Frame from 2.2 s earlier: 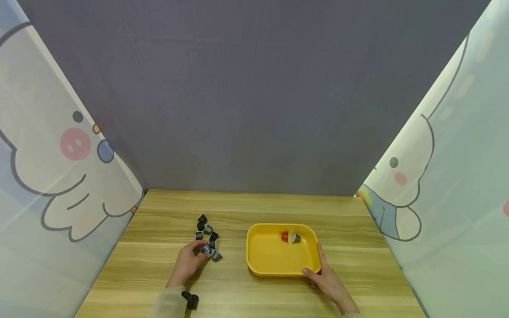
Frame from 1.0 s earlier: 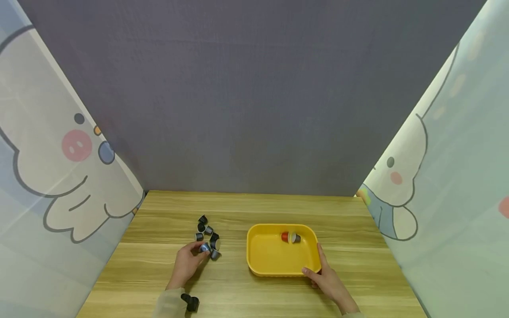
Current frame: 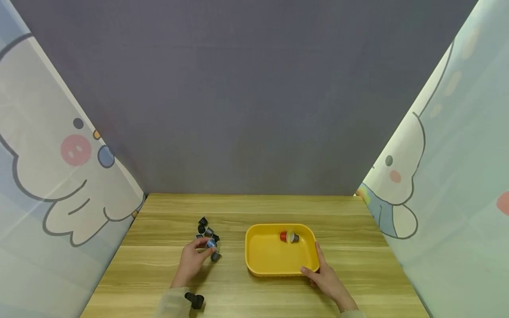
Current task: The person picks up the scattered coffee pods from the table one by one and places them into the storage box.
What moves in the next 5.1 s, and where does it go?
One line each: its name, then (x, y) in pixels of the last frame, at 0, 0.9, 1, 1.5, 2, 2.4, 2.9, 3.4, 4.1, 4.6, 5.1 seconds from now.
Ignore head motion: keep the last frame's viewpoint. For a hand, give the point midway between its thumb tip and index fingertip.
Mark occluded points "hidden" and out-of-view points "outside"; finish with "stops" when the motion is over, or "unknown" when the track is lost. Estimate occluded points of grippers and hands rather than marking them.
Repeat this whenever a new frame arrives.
blue coffee pod: (211, 244) (221, 241) (223, 240) (231, 236) (236, 236) (240, 235) (249, 233) (264, 229) (286, 227) (296, 232) (302, 238)
left hand: (210, 249) (220, 247) (222, 247) (231, 241) (236, 241) (241, 241) (250, 238) (266, 234) (290, 235) (300, 238) (306, 246)

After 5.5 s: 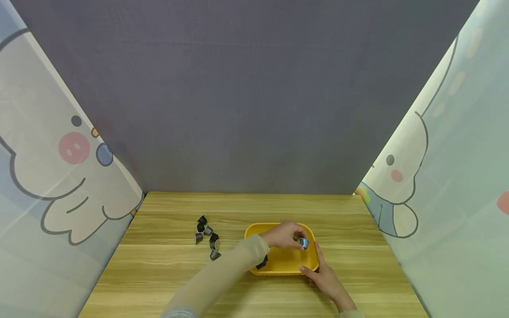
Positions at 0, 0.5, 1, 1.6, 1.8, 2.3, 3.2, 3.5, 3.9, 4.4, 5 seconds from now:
blue coffee pod: (305, 244) (303, 246) (301, 249) (301, 255) stops
left hand: (308, 252) (306, 255) (304, 258) (305, 256) (305, 255) (307, 251) (306, 240) (303, 239) (295, 238) (281, 235) (264, 233)

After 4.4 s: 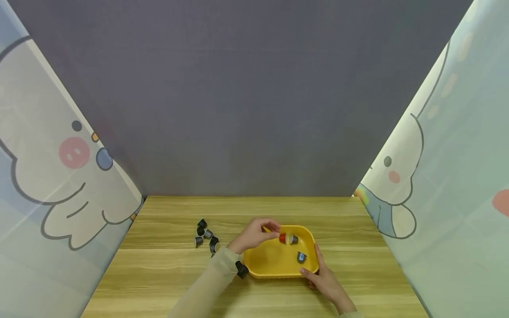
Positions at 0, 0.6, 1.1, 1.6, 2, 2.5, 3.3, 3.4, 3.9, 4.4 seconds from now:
left hand: (281, 237) (264, 235) (254, 237) (241, 235) (228, 236) (214, 241) (213, 255) stops

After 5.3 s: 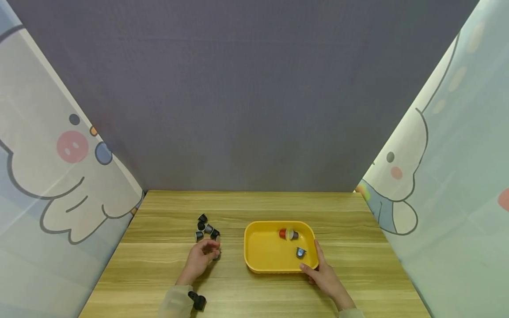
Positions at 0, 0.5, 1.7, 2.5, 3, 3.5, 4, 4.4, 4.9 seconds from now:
silver-gray coffee pod: (216, 255) (214, 254) (215, 253) (215, 252) (213, 249) (212, 245) (213, 241) (217, 235) (224, 231)
left hand: (216, 254) (218, 259) (216, 261) (216, 258) (215, 254) (213, 250) (214, 247) (218, 240) (225, 236)

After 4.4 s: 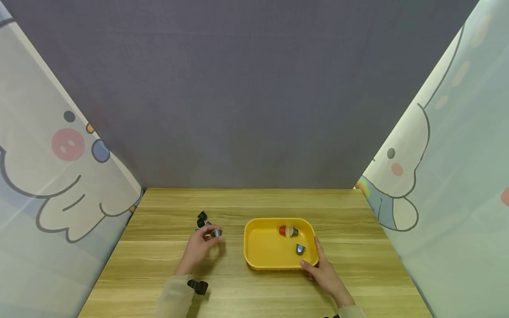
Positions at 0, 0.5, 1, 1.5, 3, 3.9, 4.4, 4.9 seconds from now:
silver-gray coffee pod: (217, 233) (223, 229) (236, 225) (251, 223) (283, 220) (292, 226) (295, 230) (288, 240)
left hand: (218, 238) (225, 234) (239, 230) (254, 226) (288, 228) (298, 234) stops

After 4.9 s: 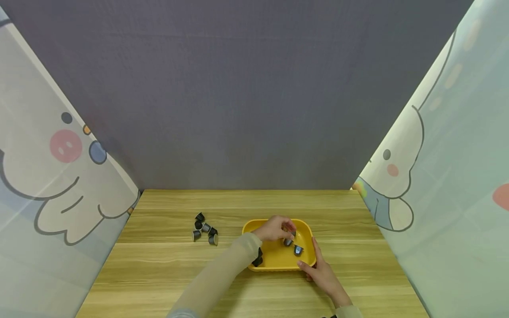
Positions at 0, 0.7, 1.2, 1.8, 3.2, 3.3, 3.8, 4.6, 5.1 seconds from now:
left hand: (296, 238) (296, 236) (297, 234) (296, 232) (272, 230) (269, 230) (255, 231) (241, 238) (229, 236)

